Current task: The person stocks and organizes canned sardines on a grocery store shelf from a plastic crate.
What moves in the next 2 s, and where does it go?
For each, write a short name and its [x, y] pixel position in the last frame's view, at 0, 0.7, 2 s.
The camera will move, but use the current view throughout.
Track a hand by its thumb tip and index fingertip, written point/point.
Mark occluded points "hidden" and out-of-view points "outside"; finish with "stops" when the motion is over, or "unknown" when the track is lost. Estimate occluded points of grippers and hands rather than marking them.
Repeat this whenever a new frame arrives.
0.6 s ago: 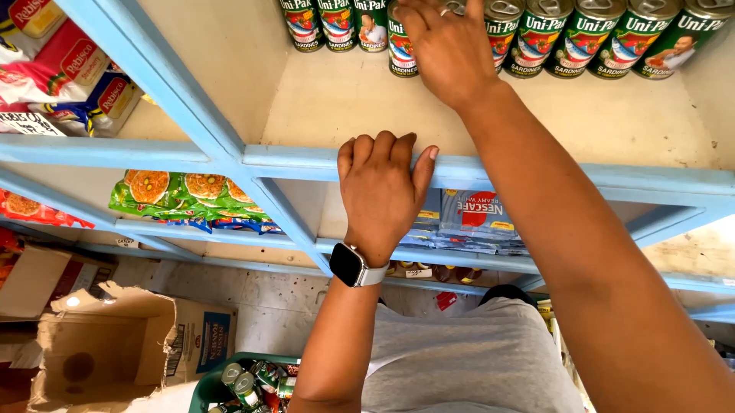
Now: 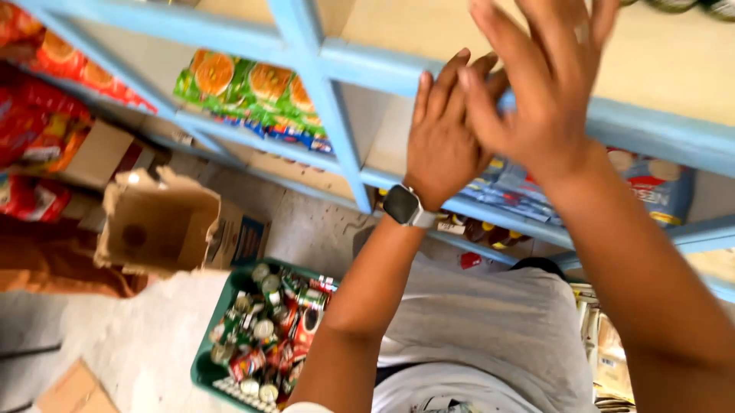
left hand: [499, 125]/[493, 86] [320, 369]/[317, 358] [283, 340]/[261, 343]
right hand: [459, 72]/[463, 27] [366, 353]/[353, 331] [373, 358]/[365, 343]

